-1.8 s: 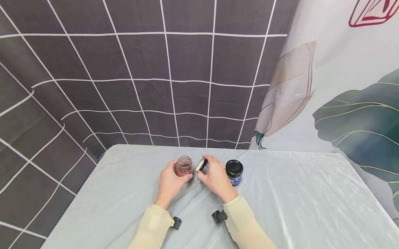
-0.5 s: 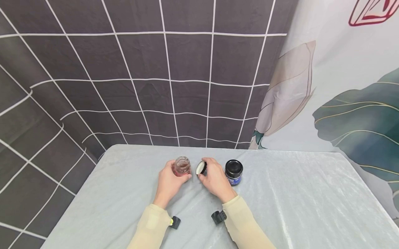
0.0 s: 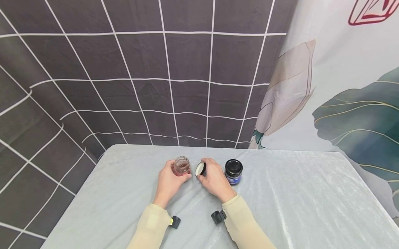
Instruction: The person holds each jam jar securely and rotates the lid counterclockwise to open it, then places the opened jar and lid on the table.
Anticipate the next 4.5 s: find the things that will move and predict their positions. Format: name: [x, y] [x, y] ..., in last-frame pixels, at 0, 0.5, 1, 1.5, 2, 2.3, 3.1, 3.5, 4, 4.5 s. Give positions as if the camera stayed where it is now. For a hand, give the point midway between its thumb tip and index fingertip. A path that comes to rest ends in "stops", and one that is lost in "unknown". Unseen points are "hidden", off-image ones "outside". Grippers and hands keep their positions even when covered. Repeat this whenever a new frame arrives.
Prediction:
right hand: [202, 168] [202, 169] [202, 170] [201, 171] stops

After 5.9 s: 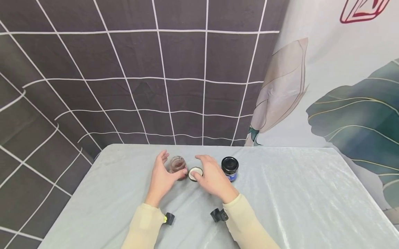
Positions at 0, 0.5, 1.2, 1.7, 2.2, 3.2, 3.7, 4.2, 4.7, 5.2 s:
left hand: [177, 160] [175, 160] [170, 158] [176, 155] [185, 156] [203, 159] [211, 162] [215, 165] [221, 166] [225, 168]
right hand: [196, 165] [206, 163] [222, 159] [230, 158] stops

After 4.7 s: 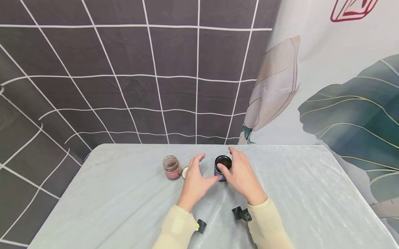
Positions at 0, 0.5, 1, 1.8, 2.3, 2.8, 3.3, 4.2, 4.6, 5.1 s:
left hand: [214, 165] [219, 166] [222, 167] [223, 169] [225, 169] [224, 168] [224, 168] [224, 167] stops

